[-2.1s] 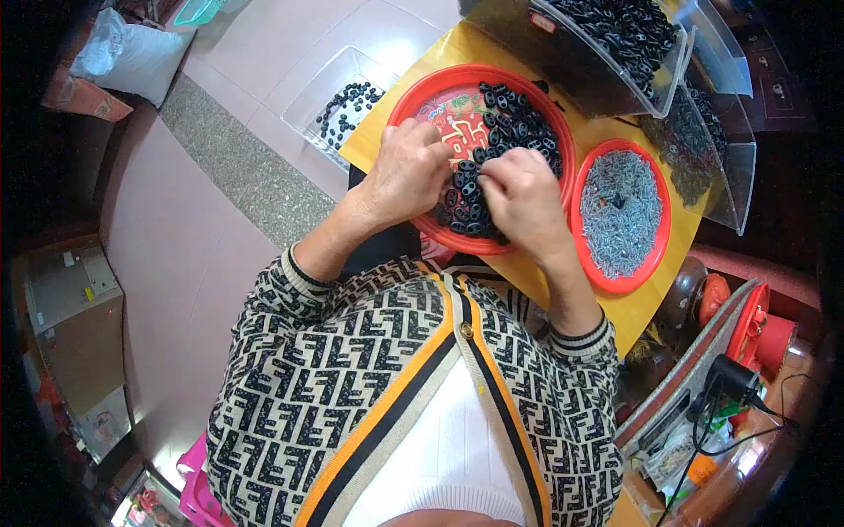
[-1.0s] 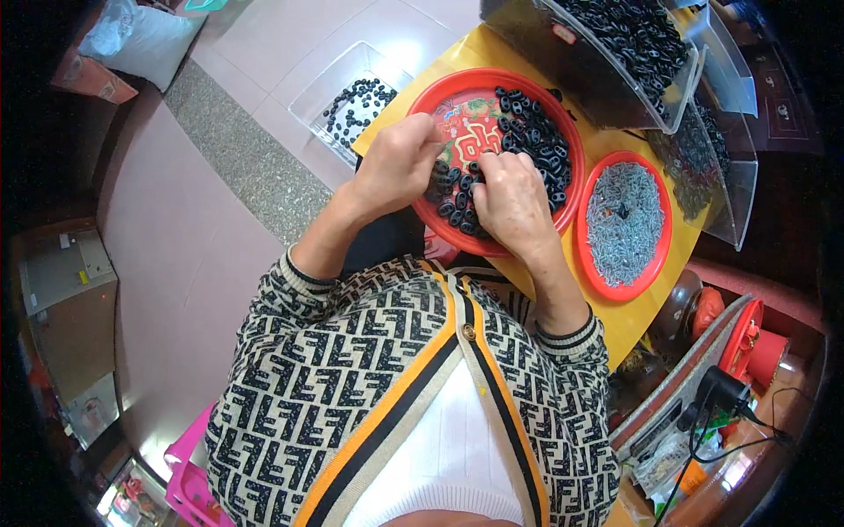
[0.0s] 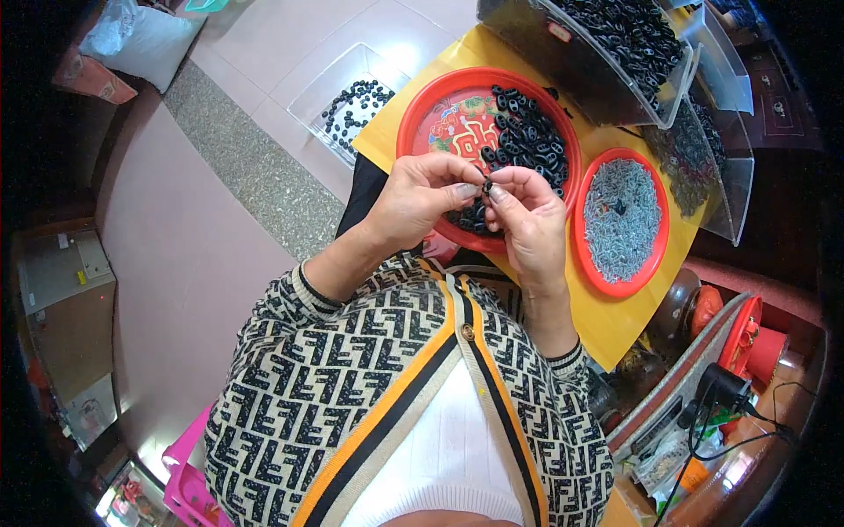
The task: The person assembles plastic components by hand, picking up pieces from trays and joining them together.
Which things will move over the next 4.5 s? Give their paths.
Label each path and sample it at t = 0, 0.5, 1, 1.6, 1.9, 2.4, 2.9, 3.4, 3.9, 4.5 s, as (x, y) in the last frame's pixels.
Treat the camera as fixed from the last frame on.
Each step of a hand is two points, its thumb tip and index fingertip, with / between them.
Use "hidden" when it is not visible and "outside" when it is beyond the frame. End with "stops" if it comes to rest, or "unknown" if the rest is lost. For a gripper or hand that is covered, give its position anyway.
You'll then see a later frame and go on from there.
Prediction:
left hand: (473, 190)/(481, 180) (472, 188)/(481, 178) (473, 194)/(478, 168) (478, 202)/(485, 180) (477, 203)/(483, 186) (477, 201)/(483, 193) (491, 198)/(495, 175) (490, 192)/(496, 180) (485, 199)/(495, 192) (480, 189)/(484, 188)
right hand: (495, 188)/(492, 178) (509, 188)/(501, 176) (496, 202)/(498, 198) (497, 206)/(497, 197) (492, 208)/(493, 202) (492, 211)/(490, 205) (514, 193)/(511, 183) (507, 194)/(505, 182) (507, 200)/(505, 196) (497, 205)/(497, 198)

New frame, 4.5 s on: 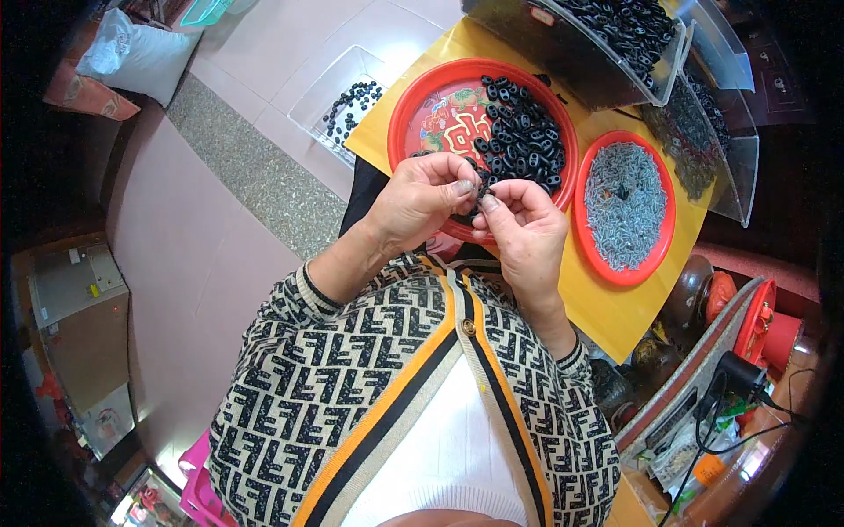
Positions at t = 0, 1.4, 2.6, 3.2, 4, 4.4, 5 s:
small black plastic insert: (483, 192) (490, 183) (509, 196) (480, 192) stops
black oval plastic shell: hidden hidden (440, 175) (465, 181) (463, 182) (468, 187) (470, 192)
left hand: (470, 181)/(474, 180) (481, 185)/(484, 178) (428, 182)/(442, 166) (460, 176)/(468, 174) (457, 187)/(469, 169) (460, 191)/(474, 174) (467, 202)/(478, 178)
right hand: (488, 197)/(488, 189) (492, 190)/(488, 187) (512, 197)/(511, 192) (488, 191)/(483, 188) (489, 192)/(489, 188) (486, 195)/(486, 191) (484, 197)/(484, 192)

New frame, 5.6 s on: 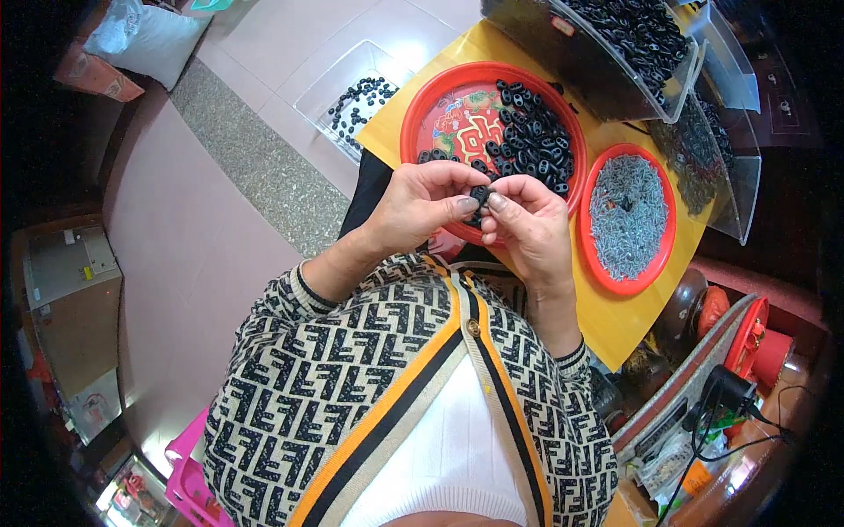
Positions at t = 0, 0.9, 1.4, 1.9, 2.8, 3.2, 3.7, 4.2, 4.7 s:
left hand: (475, 202)/(487, 183) (481, 206)/(491, 185) (478, 199)/(488, 178) (486, 218)/(484, 193) (481, 210)/(490, 192) stops
right hand: (497, 194)/(493, 188) (496, 196)/(493, 189) (499, 196)/(495, 185) (499, 191)/(495, 190) (501, 219)/(504, 200) stops

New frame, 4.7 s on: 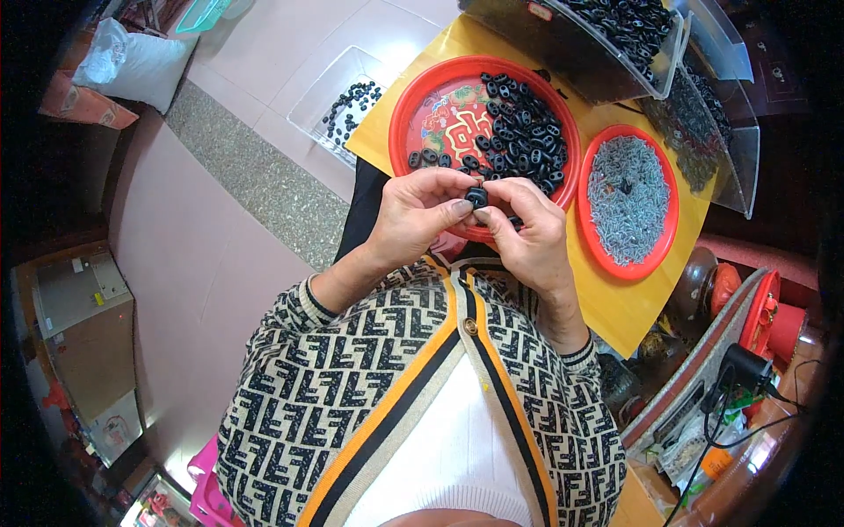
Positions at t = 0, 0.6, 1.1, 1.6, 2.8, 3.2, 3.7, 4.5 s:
small black plastic insert: (477, 196) (553, 180) (654, 157) hidden hidden hidden hidden hidden
black oval plastic shell: (476, 196) (552, 180) (653, 156) hidden hidden hidden hidden hidden
left hand: (466, 203)/(473, 182) (451, 198)/(454, 174) unknown
right hand: (491, 210)/(491, 189) (561, 192)/(561, 175) (654, 166)/(660, 148) (735, 139)/(738, 136) (565, 183)/(570, 172) (496, 186)/(495, 173) (475, 183)/(477, 174) (481, 184)/(488, 181)

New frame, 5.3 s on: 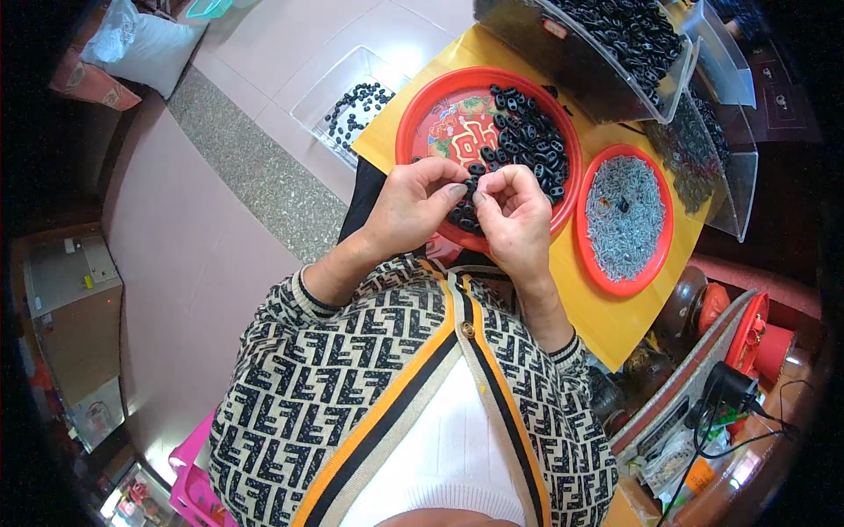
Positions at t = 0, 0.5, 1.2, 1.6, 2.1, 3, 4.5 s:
small black plastic insert: (471, 186) (460, 175) (474, 198) (493, 205) (483, 213) (496, 197) (482, 194)
left hand: (462, 189)/(467, 181) (455, 180)/(463, 172) (463, 202)/(470, 193) (412, 124)/(420, 121) (424, 141)/(421, 131) (466, 188)/(470, 180) (475, 197)/(476, 186)
right hand: (479, 193)/(488, 188) (486, 194)/(497, 191) (482, 205)/(477, 193) (496, 209)/(491, 203) (489, 215)/(483, 213) (506, 193)/(496, 189) (484, 203)/(480, 194)

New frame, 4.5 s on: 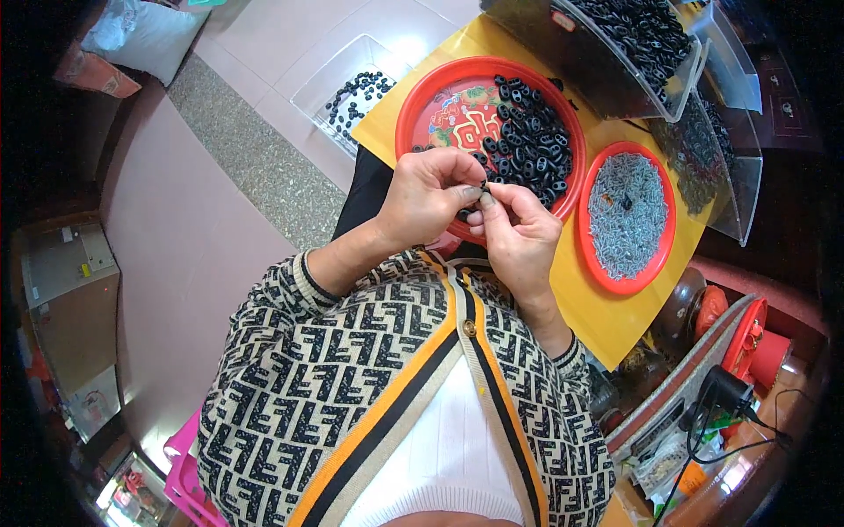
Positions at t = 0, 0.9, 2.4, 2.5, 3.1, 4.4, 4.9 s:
small black plastic insert: (485, 188) (521, 189) (499, 186) (499, 186) (500, 183) (502, 185) (495, 189)
black oval plastic shell: hidden (488, 144) (474, 181) (474, 181) (478, 185) (461, 179) (469, 186)
left hand: (478, 191)/(480, 179) (470, 167)/(480, 163) (470, 191)/(482, 166) (470, 191)/(481, 167) (475, 192)/(477, 179) (462, 179)/(471, 170) (464, 197)/(479, 172)
right hand: (487, 197)/(484, 187) (522, 192)/(521, 185) (495, 190)/(499, 189) (495, 190)/(499, 189) (507, 185)/(503, 181) (504, 187)/(503, 185) (494, 193)/(495, 191)

